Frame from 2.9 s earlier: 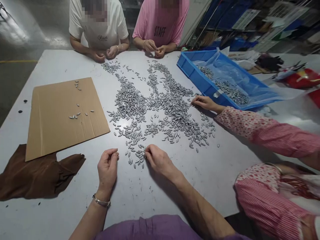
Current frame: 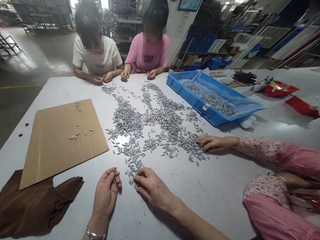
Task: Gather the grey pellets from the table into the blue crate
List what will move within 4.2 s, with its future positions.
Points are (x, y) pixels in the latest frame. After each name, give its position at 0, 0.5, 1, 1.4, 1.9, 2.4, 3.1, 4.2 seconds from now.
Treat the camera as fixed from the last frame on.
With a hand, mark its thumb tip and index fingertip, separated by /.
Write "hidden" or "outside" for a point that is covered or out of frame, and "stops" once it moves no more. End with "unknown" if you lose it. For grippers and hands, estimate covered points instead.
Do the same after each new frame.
small cluster of grey pellets: (134, 170) (133, 160) (132, 158) (134, 167) stops
grey pellet: hidden hidden hidden hidden hidden hidden (138, 174) (135, 183)
left hand: (115, 172)/(115, 170) (115, 172)/(114, 169) (113, 172)/(111, 169) (113, 171)/(112, 169) (114, 171)/(113, 168) (115, 171)/(113, 168) (127, 177)/(128, 179) (137, 183)/(135, 189)
right hand: (140, 186)/(133, 180) (127, 182)/(123, 164) (118, 180)/(115, 165) (149, 187)/(141, 181) (146, 186)/(140, 175) (146, 186)/(140, 183) (141, 176)/(138, 179) (137, 187)/(138, 186)

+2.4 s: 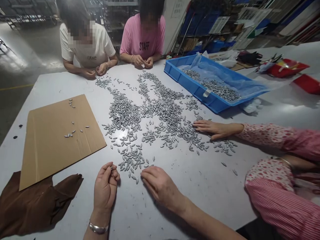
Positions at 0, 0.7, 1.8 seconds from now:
grey pellet: hidden (136, 169) (134, 178)
left hand: (112, 168)/(111, 165) (125, 173)/(127, 174) (135, 178)/(134, 183)
right hand: (145, 179)/(139, 177) (139, 170)/(137, 173) (135, 182)/(136, 180)

